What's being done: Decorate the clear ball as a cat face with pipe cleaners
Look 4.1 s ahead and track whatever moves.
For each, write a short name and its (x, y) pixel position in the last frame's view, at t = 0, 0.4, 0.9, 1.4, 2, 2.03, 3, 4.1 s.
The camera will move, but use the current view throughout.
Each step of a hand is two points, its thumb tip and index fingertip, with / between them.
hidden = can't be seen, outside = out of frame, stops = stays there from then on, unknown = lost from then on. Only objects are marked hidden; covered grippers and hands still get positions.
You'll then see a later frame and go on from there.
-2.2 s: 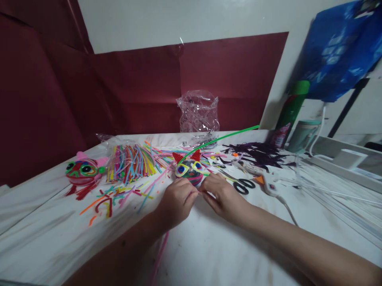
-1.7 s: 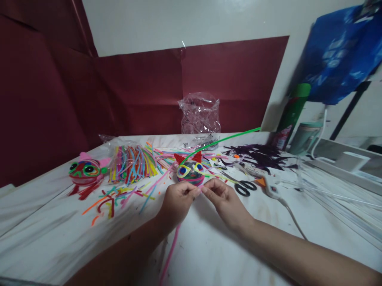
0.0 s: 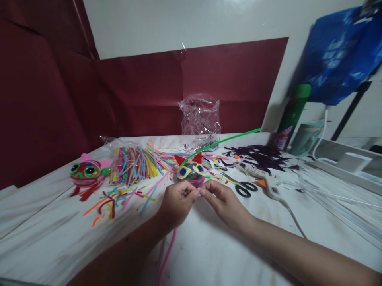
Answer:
pink pipe cleaner: (174, 234) (172, 230) (178, 231) (177, 228) (200, 196) (200, 196) (189, 195) (189, 196)

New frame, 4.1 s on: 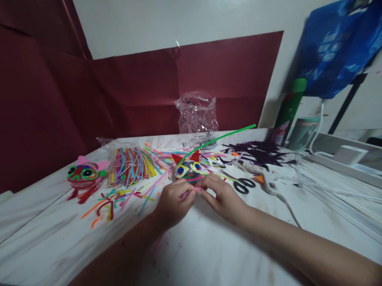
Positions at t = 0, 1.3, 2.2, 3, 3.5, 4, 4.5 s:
pink pipe cleaner: (186, 195) (198, 190) (197, 194) (197, 190) (196, 196) (198, 189) (196, 191)

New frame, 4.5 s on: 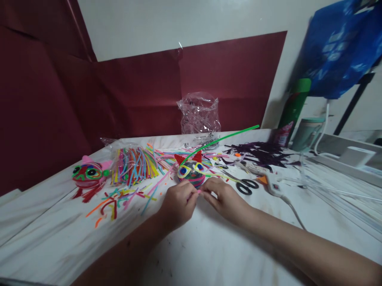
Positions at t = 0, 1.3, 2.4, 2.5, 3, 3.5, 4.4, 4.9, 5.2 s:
pink pipe cleaner: (199, 191) (200, 187) (204, 204) (204, 204) (199, 189) (199, 193) (199, 190) stops
left hand: (196, 192)/(194, 201) (202, 188)/(199, 196) (204, 202)/(196, 207) (205, 203)/(196, 207) (201, 188)/(193, 196) (197, 190)/(196, 199) (198, 191)/(194, 199) (202, 190)/(199, 196) (196, 190)/(195, 198)
right hand: (199, 192)/(201, 197) (202, 185)/(206, 196) (206, 209)/(209, 204) (205, 210)/(209, 205) (200, 191)/(199, 195) (199, 190)/(207, 198) (198, 190)/(204, 197) (203, 184)/(209, 194) (200, 189)/(199, 192)

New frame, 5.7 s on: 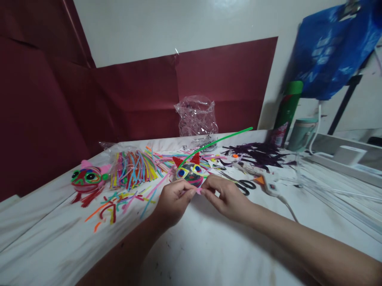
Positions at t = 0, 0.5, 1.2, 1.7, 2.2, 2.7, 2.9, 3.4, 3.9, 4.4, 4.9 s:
pink pipe cleaner: (198, 191) (199, 189) (200, 188) (199, 190) (199, 190) (197, 196) (200, 190) (200, 189) (189, 198) (199, 191) (199, 188)
left hand: (195, 191)/(197, 196) (196, 189)/(194, 197) (198, 191)/(198, 199) (195, 191)/(197, 196) (198, 192)/(196, 199) (194, 195)/(198, 202) (197, 189)/(198, 194) (198, 190)/(198, 196) (193, 196)/(194, 204) (195, 189)/(195, 191) (197, 191)/(197, 197)

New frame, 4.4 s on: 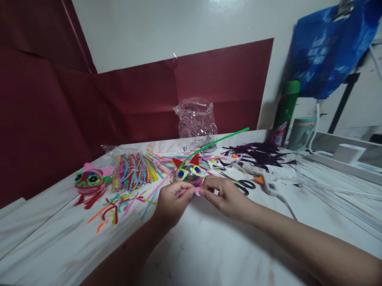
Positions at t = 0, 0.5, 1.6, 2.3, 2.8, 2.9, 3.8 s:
left hand: (194, 190)/(194, 191) (196, 192)/(196, 198) (199, 194)/(198, 199) (193, 197)/(193, 208) (197, 191)/(195, 197) (196, 191)/(194, 197) (195, 190)/(195, 194)

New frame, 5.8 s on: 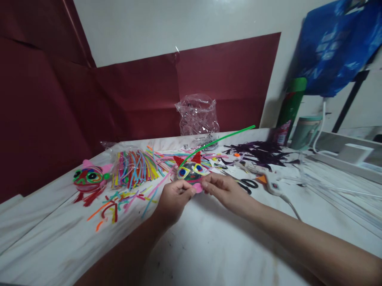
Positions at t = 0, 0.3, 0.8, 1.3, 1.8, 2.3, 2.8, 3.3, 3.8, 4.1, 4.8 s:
pink pipe cleaner: (198, 188) (200, 194) (200, 200) (201, 191) (198, 190) (199, 196) (200, 192) (199, 193) (201, 189) (201, 187) (197, 190)
left hand: (196, 189)/(192, 196) (200, 194)/(196, 202) (196, 200)/(195, 211) (198, 191)/(196, 197) (195, 191)/(195, 199) (195, 194)/(198, 201) (197, 190)/(197, 199) (197, 191)/(198, 198) (200, 191)/(195, 199) (194, 186)/(196, 194) (197, 187)/(194, 193)
right hand: (201, 182)/(205, 191) (200, 186)/(207, 197) (201, 199)/(203, 206) (202, 188)/(206, 196) (197, 191)/(200, 197) (201, 194)/(203, 204) (200, 188)/(203, 199) (203, 190)/(204, 198) (202, 185)/(207, 193) (203, 183)/(207, 192) (198, 186)/(205, 195)

